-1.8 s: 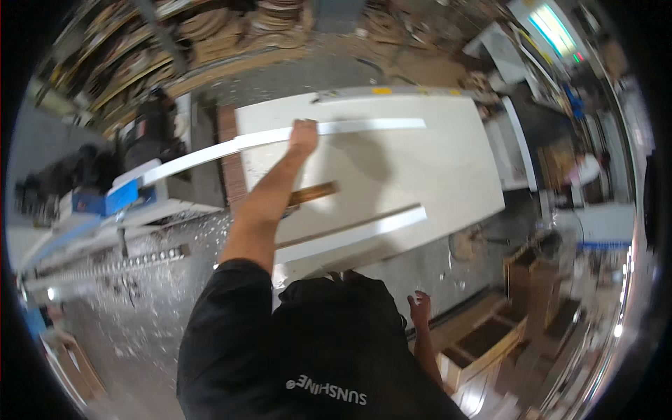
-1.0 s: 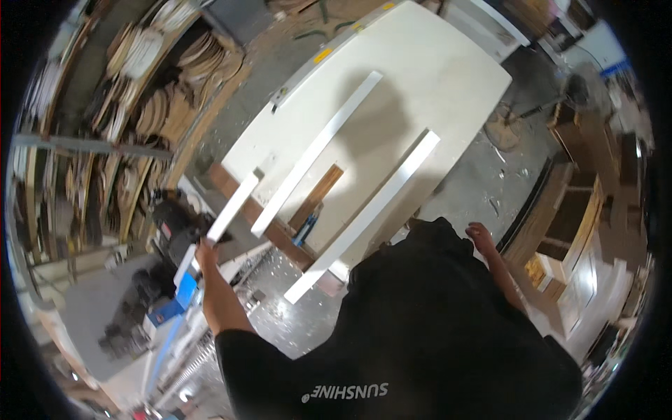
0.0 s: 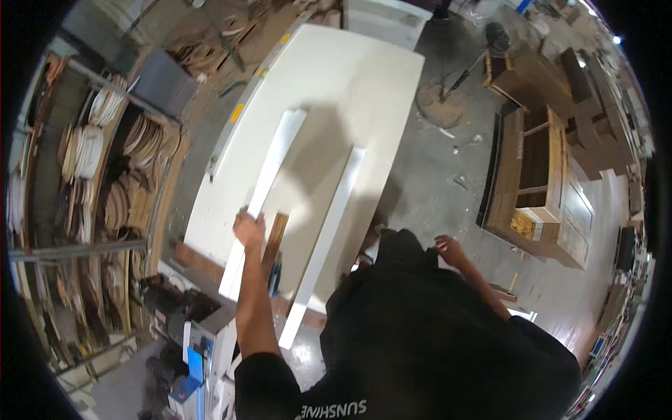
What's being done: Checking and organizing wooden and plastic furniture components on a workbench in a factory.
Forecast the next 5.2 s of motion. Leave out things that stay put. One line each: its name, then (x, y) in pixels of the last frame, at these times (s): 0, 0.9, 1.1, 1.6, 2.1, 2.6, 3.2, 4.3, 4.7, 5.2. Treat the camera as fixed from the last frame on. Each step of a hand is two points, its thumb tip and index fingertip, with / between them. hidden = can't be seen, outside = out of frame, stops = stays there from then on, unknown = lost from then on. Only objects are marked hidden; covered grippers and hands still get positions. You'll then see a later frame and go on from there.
stack of white-edged chipboard strips: (328, 237) (313, 259) (314, 255) (313, 259) (315, 261) (313, 262) (304, 272) (315, 258) (321, 235) (317, 213)
left hand: (261, 214)/(244, 209) (312, 276)/(294, 273) (313, 273)/(295, 271) (319, 275)/(298, 272) (303, 263)/(292, 265) (309, 243)/(307, 255) (315, 272)/(296, 272) (323, 292)/(299, 280) (309, 292)/(297, 282) (311, 285)/(295, 270)
right hand: (432, 249)/(435, 240) (348, 207)/(324, 195) (350, 202)/(332, 192) (346, 198)/(328, 188) (348, 203)/(328, 193) (341, 226)/(315, 212) (340, 215)/(313, 203) (343, 226)/(327, 205) (339, 241)/(337, 243) (314, 233)/(307, 218)

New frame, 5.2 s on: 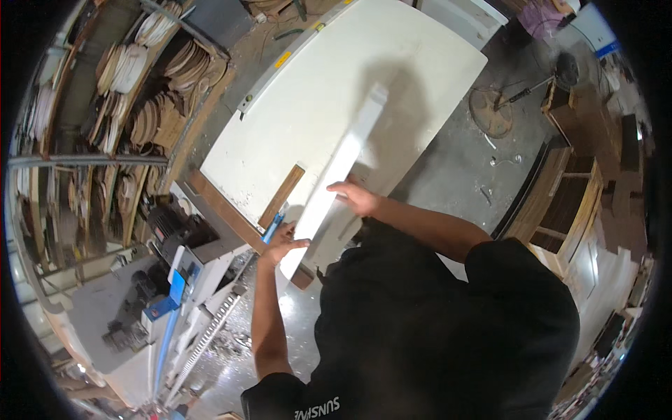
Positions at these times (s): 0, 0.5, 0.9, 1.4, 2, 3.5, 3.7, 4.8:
stack of white-edged chipboard strips: (336, 176) (186, 215) (237, 260) (316, 237) (325, 226) (316, 233) (317, 233) (315, 239)
short brown wooden block: (281, 195) (281, 195) (281, 195) (281, 195) (285, 193) (261, 299) stops
left hand: (309, 245)/(299, 225) (224, 251)/(211, 209) (181, 334)/(169, 284) (269, 313)/(266, 288) (294, 198)/(276, 189) (259, 302)/(263, 296) stops
right hand: (327, 195)/(325, 178) (261, 265)/(237, 194) (329, 217)/(300, 188) (366, 198)/(338, 181) (370, 194)/(339, 178) (392, 133)/(392, 127) (395, 129)/(395, 123) (293, 273)/(267, 244)

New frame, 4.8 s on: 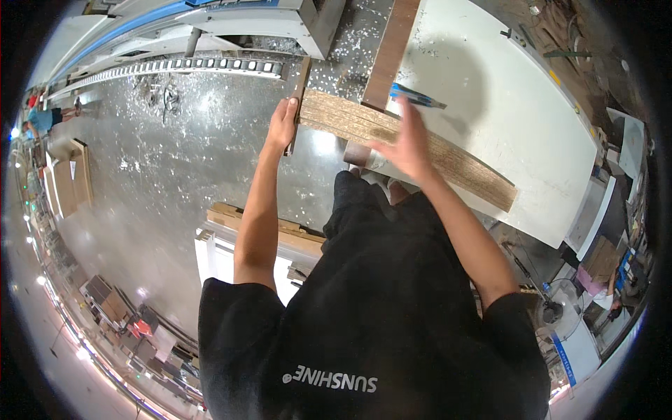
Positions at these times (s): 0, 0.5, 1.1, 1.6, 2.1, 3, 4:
stack of white-edged chipboard strips: (415, 150) (408, 143) (409, 145) (405, 143) (402, 140) (399, 140) (408, 145)
short brown wooden block: (298, 103) (309, 100) (310, 102) (313, 99) (319, 98) (319, 102) (426, 76)
left hand: (293, 99)/(297, 101) (301, 98)/(307, 102) (306, 99)/(311, 96) (308, 99)/(312, 95) (312, 102)/(316, 100) (310, 91)/(325, 105) (434, 83)/(437, 65)
right hand: (371, 142)/(399, 97) (337, 134)/(348, 93) (339, 134)/(351, 96) (337, 134)/(351, 99) (339, 133)/(353, 98) (341, 139)/(355, 102) (333, 135)/(343, 106)

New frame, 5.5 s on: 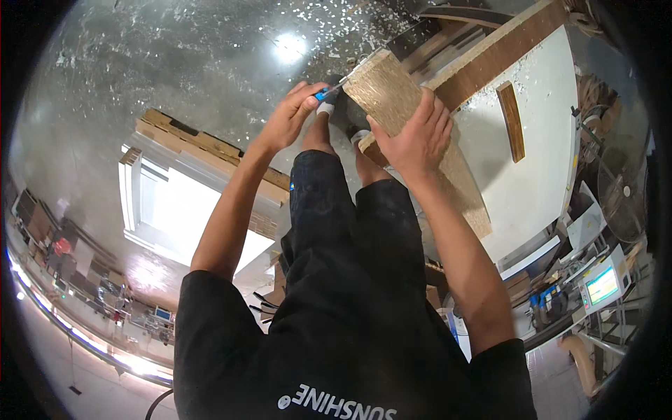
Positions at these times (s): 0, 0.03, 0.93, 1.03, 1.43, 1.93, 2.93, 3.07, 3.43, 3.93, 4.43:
stack of white-edged chipboard strips: (430, 142) (431, 143) (429, 142) (429, 141) (428, 141) (440, 162) (450, 175) (447, 168) (449, 174) (450, 173) (458, 179)
blue utility knife: (326, 92) (325, 93) (346, 71) (355, 64) (354, 65) (315, 31) (481, 118) stops
left hand: (317, 97)/(326, 89) (317, 97)/(326, 89) (343, 72)/(349, 64) (349, 66)/(355, 58) (349, 68)/(355, 60) (314, 38)/(317, 24) (424, 183)/(433, 167) (407, 196)/(415, 180) (408, 208)/(412, 193) (394, 226)/(397, 212) (420, 193)/(456, 172)
right hand: (375, 120)/(427, 87) (375, 120)/(427, 88) (374, 122)/(423, 88) (374, 122)/(422, 88) (374, 123)/(422, 89) (366, 123)/(411, 89) (431, 191)/(480, 177) (434, 184)/(478, 167) (446, 188)/(471, 168) (434, 188)/(475, 171) (444, 199)/(482, 189)

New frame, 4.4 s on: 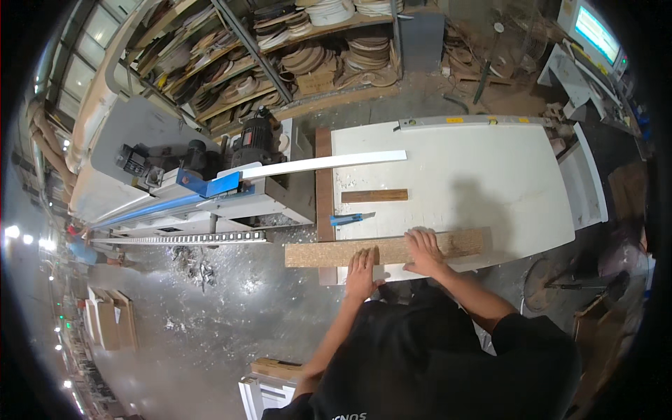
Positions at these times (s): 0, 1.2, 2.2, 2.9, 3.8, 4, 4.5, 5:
stack of white-edged chipboard strips: (386, 250) (408, 230) (491, 123) (551, 245) (555, 213) (553, 217) (549, 220) (548, 205)
left hand: (383, 279)/(372, 249) (386, 259)/(386, 225) (541, 155)/(532, 146) (547, 244)/(542, 249) (472, 248)/(467, 251) (465, 254)/(461, 256) (476, 252)/(471, 254) (472, 250)/(467, 252)
right hand: (408, 267)/(408, 234) (430, 292)/(449, 275) (511, 261)/(516, 244) (516, 333)/(511, 330) (550, 293)/(543, 291) (549, 299)/(542, 297) (527, 306)/(530, 306) (534, 277)/(529, 275)

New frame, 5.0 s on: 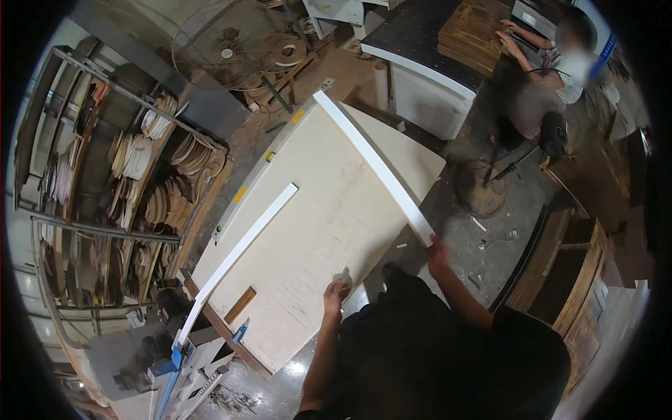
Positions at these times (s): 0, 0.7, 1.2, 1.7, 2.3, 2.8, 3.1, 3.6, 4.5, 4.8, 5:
stack of white-edged chipboard strips: (380, 168) (389, 156) (395, 172) (390, 149) (398, 139) (391, 137) (396, 126) stops
long white strip: (245, 239) (245, 239) (245, 239) (245, 239) (245, 239) (245, 239) (245, 239) (245, 239) (262, 228) (238, 258) (238, 258)
left hand: (338, 281)/(341, 280) (340, 284)/(341, 281) (342, 280)/(342, 279) (343, 275)/(343, 273) (337, 289)/(338, 288) (332, 297)/(332, 296) (326, 306)/(324, 304) (315, 301)/(311, 295) (237, 270)/(229, 262) (207, 312)/(196, 302) (209, 314)/(200, 305)
right hand: (432, 236)/(427, 236) (430, 234)/(431, 227) (456, 246)/(450, 244) (452, 207)/(446, 207) (469, 179)/(462, 184) (478, 177)/(464, 184) (454, 227)/(450, 228) (425, 313)/(424, 304) (466, 372)/(466, 369) (422, 346)/(422, 341) (410, 319)/(413, 315)

